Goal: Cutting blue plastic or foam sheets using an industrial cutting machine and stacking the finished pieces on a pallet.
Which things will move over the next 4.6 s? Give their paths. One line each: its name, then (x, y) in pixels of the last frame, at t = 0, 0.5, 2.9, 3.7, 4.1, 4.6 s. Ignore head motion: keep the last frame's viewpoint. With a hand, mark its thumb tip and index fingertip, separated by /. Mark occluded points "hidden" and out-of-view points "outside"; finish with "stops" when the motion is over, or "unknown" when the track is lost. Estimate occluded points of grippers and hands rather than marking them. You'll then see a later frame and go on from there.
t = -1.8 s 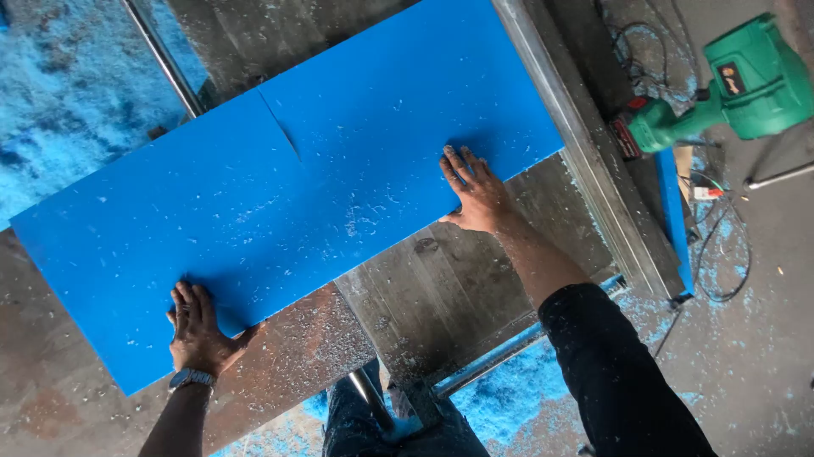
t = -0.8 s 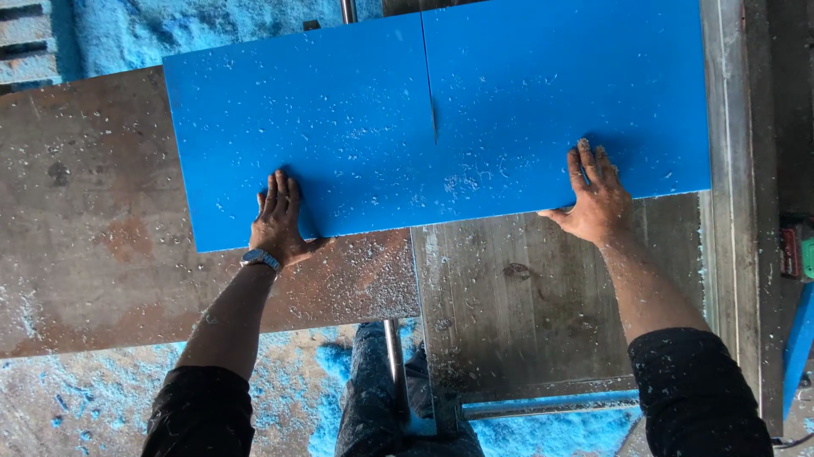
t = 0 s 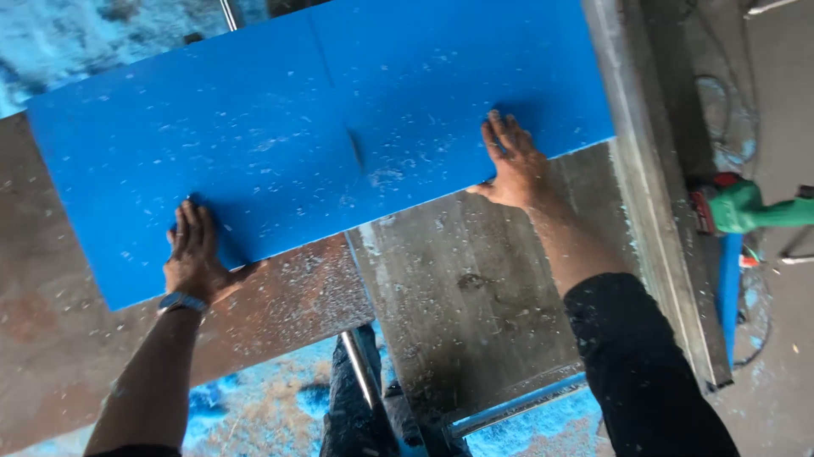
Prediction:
blue plastic sheet: (203, 152) (210, 140) (174, 59) (182, 79) (118, 202) (100, 247)
blue plastic sheet: (464, 83) (479, 86) outside stops
left hand: (261, 267)/(206, 206) (265, 253)/(209, 188) (235, 146)/(196, 108) (10, 4)/(3, 42) outside outside
right hand: (476, 188)/(483, 127) (479, 179)/(492, 118) (298, 356)/(303, 351) (195, 226)/(197, 224) (214, 267)/(215, 274) (168, 334)/(203, 324)

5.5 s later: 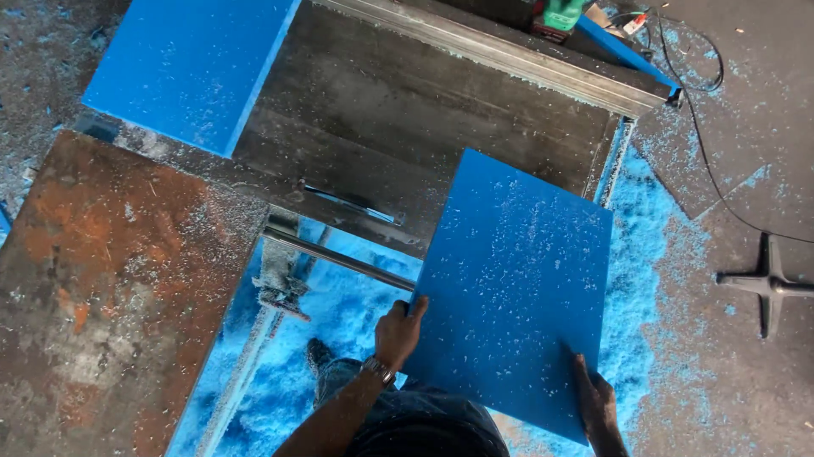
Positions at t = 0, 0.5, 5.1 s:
blue plastic sheet: (511, 289) (552, 233) hidden
left hand: (423, 301)/(413, 320) (463, 304)/(462, 307) (192, 393)/(180, 384)
right hand: (579, 361)/(570, 376) (615, 293)/(609, 308) unknown

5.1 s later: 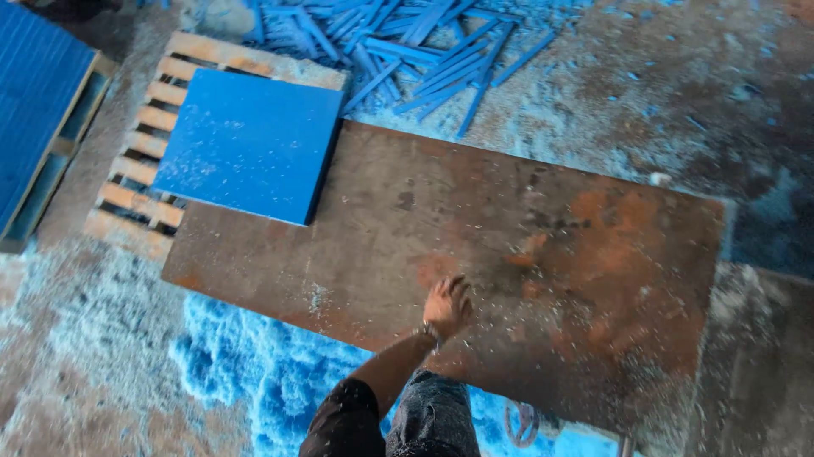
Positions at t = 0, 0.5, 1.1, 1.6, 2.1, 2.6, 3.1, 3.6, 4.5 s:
left hand: (469, 302)/(470, 284) outside outside outside outside outside outside outside outside

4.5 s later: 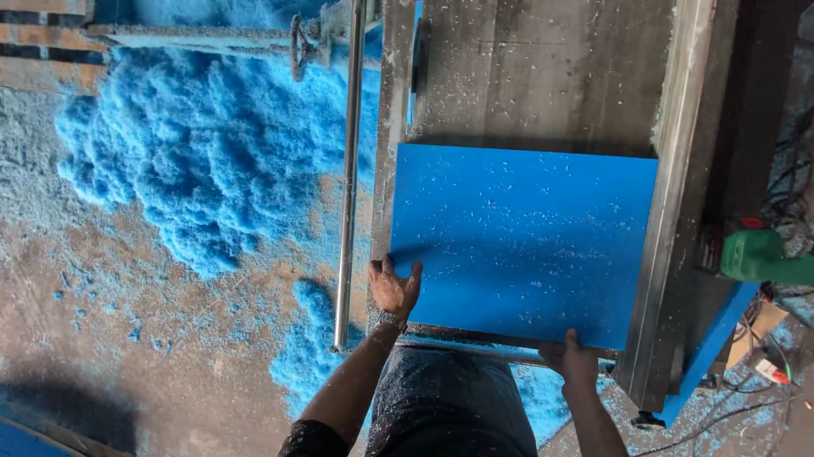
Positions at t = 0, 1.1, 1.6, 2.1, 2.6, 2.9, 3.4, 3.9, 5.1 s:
blue plastic sheet: (521, 244) (499, 212) (502, 217) (519, 222) (519, 223) (518, 222) (517, 217) (514, 214) (495, 194)
left hand: (418, 261)/(391, 254) (476, 309)/(470, 249) (481, 309)/(473, 244) (492, 301)/(486, 248) (487, 285)/(487, 247) (490, 283)/(493, 247) (489, 283)/(493, 243) (487, 276)/(493, 238) (490, 295)/(482, 223)
right hand: (573, 330)/(568, 336) (515, 311)/(534, 264) (505, 306)/(530, 263) (508, 316)/(537, 274) (509, 314)/(538, 274) (508, 313)/(537, 273) (508, 308)/(536, 268) (507, 304)/(535, 263) (505, 289)/(528, 241)

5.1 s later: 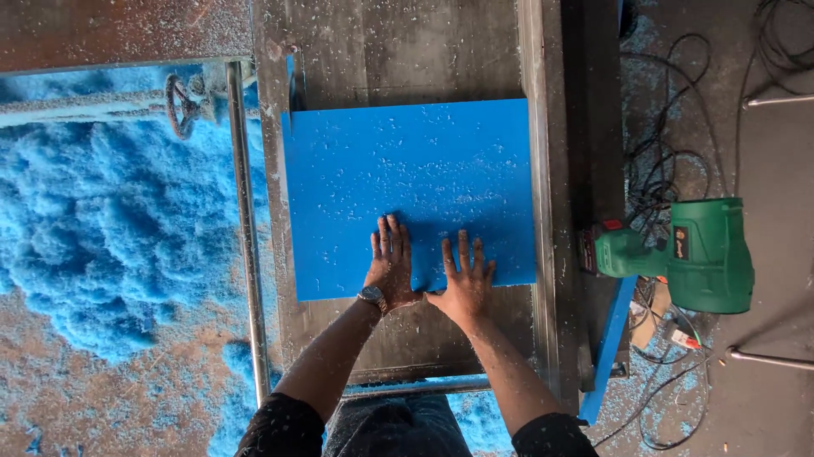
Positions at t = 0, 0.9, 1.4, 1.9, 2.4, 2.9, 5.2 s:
blue plastic sheet: (411, 198) (421, 186) (419, 174) (413, 159) (410, 150) (420, 132) outside
left hand: (417, 297)/(402, 226) (405, 253)/(405, 210) (415, 273)/(405, 203) (416, 257)/(403, 188) (416, 252)/(400, 176) (414, 225)/(404, 159) unknown
right hand: (430, 289)/(444, 241) (428, 276)/(448, 230) (427, 269)/(446, 222) (432, 256)/(446, 205) (428, 245)/(443, 192) (428, 237)/(455, 201) (428, 311)/(449, 286)

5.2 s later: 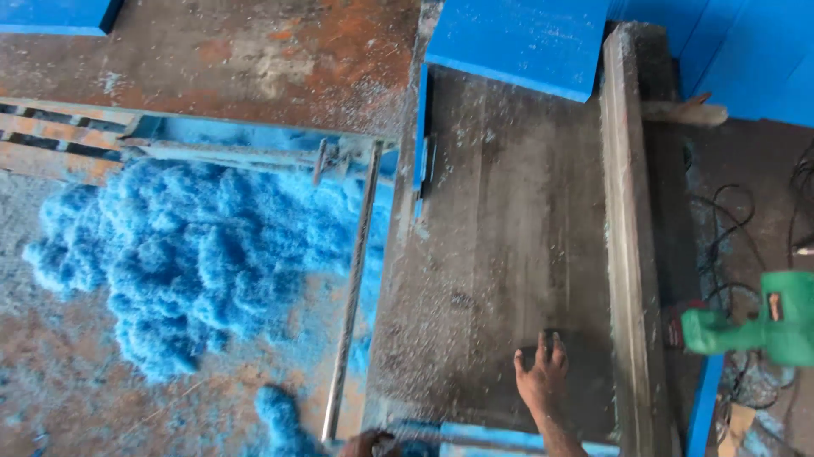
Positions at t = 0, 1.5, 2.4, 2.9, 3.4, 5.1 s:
blue plastic sheet: (519, 36) (519, 36) (519, 36) (519, 36) (519, 36) (418, 24)
narrow blue plastic strip: (421, 129) (421, 129) (424, 131) (342, 107) outside hidden
right hand: (516, 354)/(540, 332) (393, 328)/(406, 358) unknown

